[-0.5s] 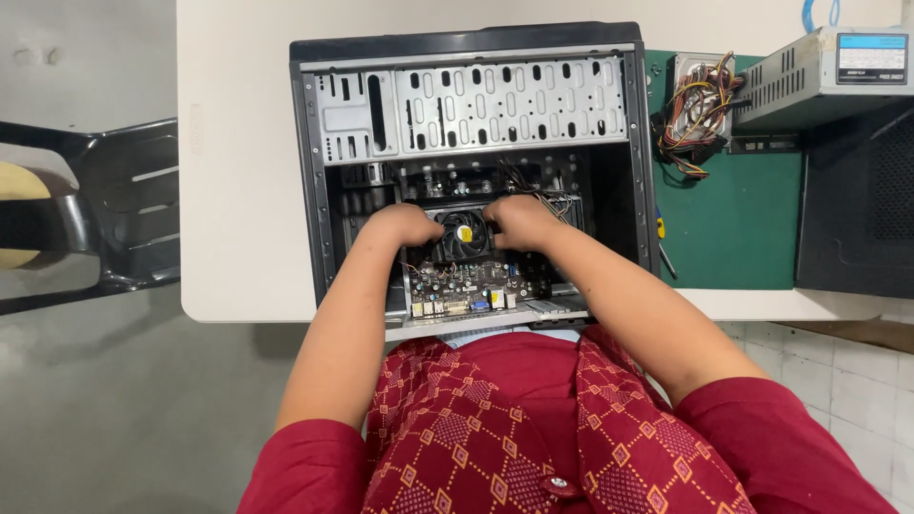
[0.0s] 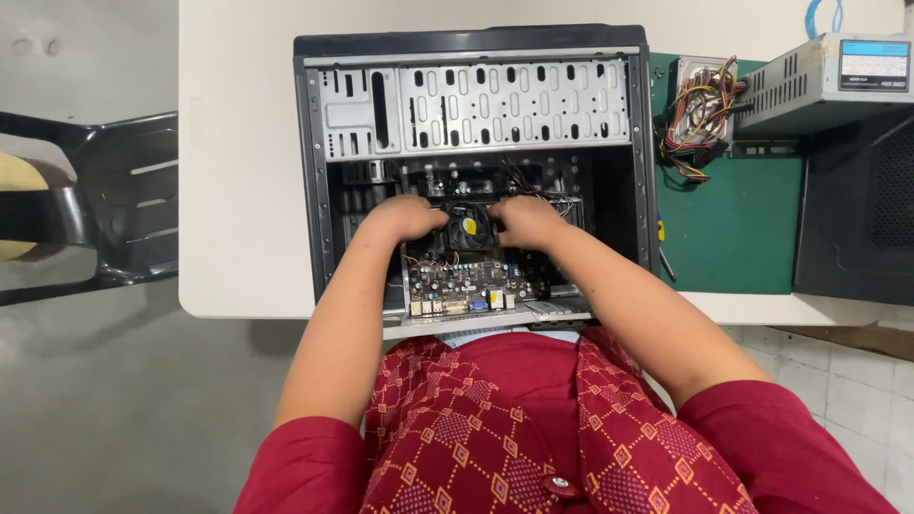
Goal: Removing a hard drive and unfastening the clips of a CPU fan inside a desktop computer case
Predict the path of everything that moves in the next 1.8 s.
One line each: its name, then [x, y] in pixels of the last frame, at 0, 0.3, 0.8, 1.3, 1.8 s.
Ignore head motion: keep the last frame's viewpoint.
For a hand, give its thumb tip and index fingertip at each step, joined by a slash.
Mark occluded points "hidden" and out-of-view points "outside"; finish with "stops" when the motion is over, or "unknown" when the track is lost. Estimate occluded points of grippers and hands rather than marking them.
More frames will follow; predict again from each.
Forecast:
left hand: [446, 221]/[426, 219] [462, 228]/[426, 241] [453, 213]/[420, 233] [450, 226]/[418, 248] [461, 215]/[426, 249]

